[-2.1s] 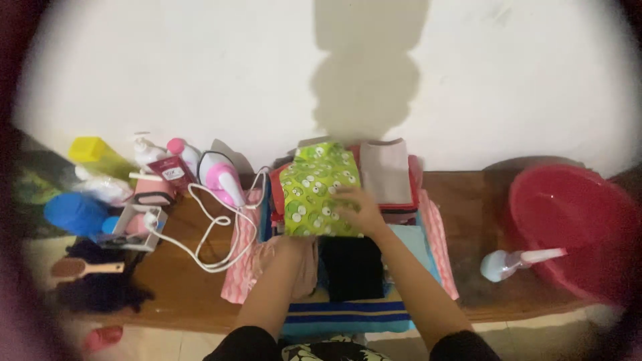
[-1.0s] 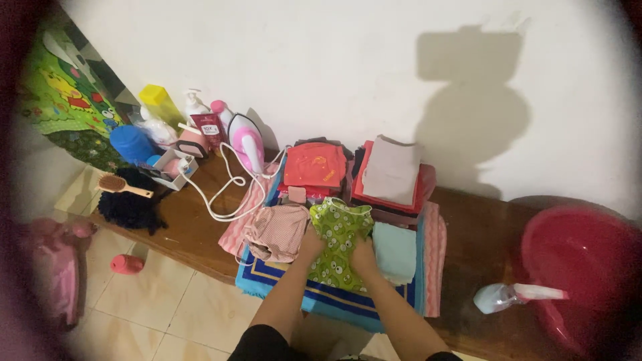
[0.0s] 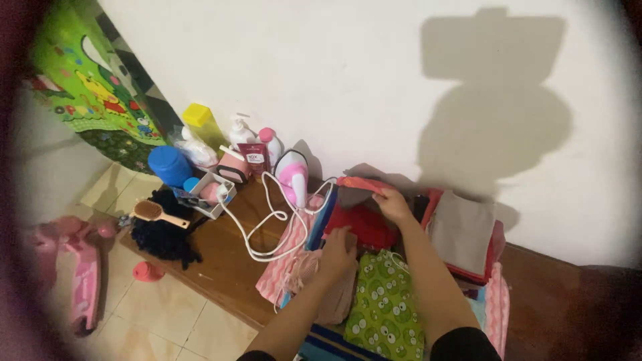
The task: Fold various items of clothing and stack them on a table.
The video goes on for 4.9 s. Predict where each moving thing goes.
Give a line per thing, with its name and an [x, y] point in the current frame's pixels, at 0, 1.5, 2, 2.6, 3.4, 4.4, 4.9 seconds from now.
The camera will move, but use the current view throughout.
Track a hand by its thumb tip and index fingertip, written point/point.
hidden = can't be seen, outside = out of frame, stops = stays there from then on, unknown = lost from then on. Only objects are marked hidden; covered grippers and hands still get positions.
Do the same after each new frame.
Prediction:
stack of folded clothes with coral top: [363, 204] [368, 212] [369, 209] [366, 205] [366, 204] [368, 187] [371, 196]
left hand: [353, 247]/[349, 226] [341, 239]/[338, 225] [338, 225]/[339, 221] [348, 241]/[348, 233] [348, 252]/[342, 247] [345, 243]/[335, 245] [341, 240]/[346, 231]
right hand: [374, 193]/[376, 191] [360, 214]/[362, 210] [349, 233]/[354, 217] [363, 210]/[363, 202] [360, 225]/[359, 209] [365, 204]/[369, 191] [345, 223]/[363, 185]

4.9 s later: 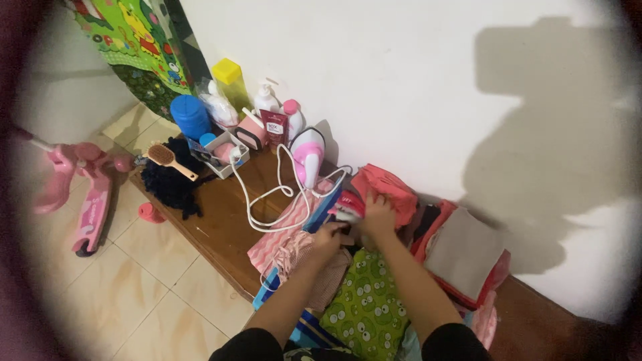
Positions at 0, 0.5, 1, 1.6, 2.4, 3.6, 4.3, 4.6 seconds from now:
small pale pink garment: hidden hidden hidden hidden [348, 223] [362, 288] [370, 285] [380, 285]
left hand: [340, 233]/[346, 226] [347, 237]/[341, 225] [352, 233]/[340, 221] [348, 221]/[351, 216] [334, 220]/[348, 207] [347, 289]/[359, 273] [357, 305]/[362, 297] [377, 317]/[380, 305]
right hand: [348, 218]/[373, 184] [370, 209]/[376, 184] [355, 224]/[365, 186] [364, 210]/[363, 191] [373, 219]/[379, 191] [375, 308]/[375, 299] [369, 308]/[363, 312] [383, 291]/[377, 288]

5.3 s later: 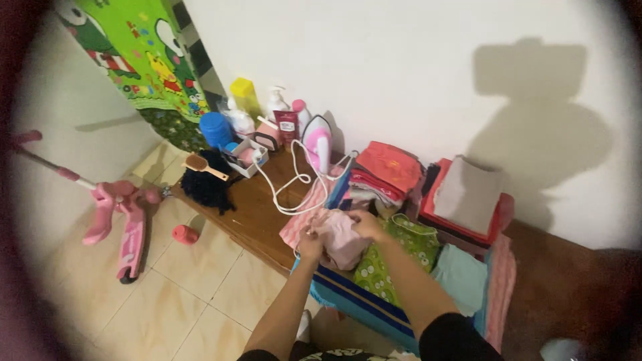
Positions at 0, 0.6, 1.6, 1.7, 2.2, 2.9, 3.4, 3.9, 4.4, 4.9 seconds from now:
small pale pink garment: [341, 239] [331, 227] [326, 247] stops
folded black garment: hidden hidden hidden hidden hidden hidden [343, 220] [343, 222] [341, 221] [335, 210]
left hand: [321, 234]/[308, 225] [329, 222]/[315, 205] [350, 184]/[351, 194] [343, 188]/[348, 193] [349, 220]/[351, 207] [349, 214]/[345, 212] [344, 206]/[346, 199] [346, 197]/[347, 192] [343, 202]/[345, 202] [336, 183]/[341, 187]
right hand: [350, 226]/[344, 213] [335, 216]/[333, 206] [397, 179]/[381, 175] [399, 177]/[379, 176] [389, 169]/[384, 168] [392, 178]/[387, 173] [389, 183]/[383, 176] [380, 196]/[380, 189] [380, 199]/[383, 189] [382, 197]/[386, 184]

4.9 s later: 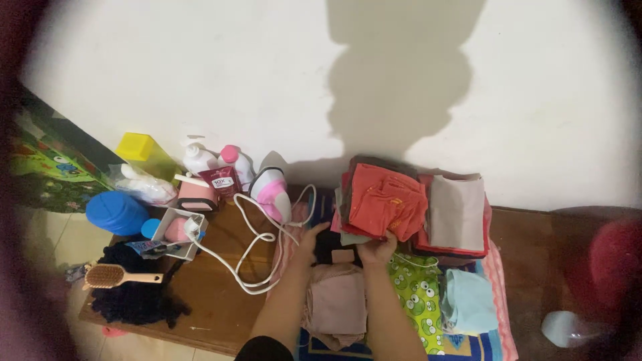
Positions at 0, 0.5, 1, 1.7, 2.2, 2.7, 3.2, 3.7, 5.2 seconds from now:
stack of folded clothes with coral top: [383, 203] [379, 203] [364, 213] [362, 206] [347, 183] [347, 183] [347, 183] [344, 199] [348, 210]
folded black garment: [329, 246] [322, 213] [319, 196] [320, 205] [356, 261] [349, 285] [359, 301] [338, 303] [338, 303]
left hand: [327, 223]/[331, 222] [316, 204]/[307, 197] [307, 190]/[307, 180] [299, 195]/[308, 184] [330, 226]/[344, 221] [326, 264]/[298, 260] [319, 268]/[299, 261] [306, 213]/[317, 210] [330, 215]/[306, 214]
right hand: [387, 232]/[382, 211] [381, 231]/[376, 214] [366, 238]/[362, 219] [357, 224]/[350, 218] [384, 236]/[356, 230] [354, 269]/[355, 243] [361, 263]/[368, 243] [370, 207]/[360, 210] [361, 215]/[365, 214]

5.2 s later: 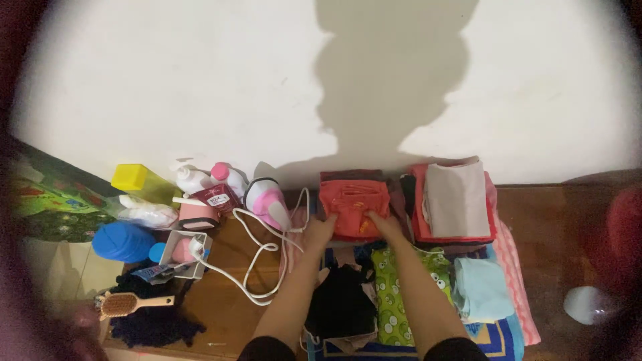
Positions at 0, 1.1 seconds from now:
left hand: [336, 215]/[313, 216] [349, 225]/[347, 202]
right hand: [367, 211]/[372, 209] [353, 219]/[363, 195]

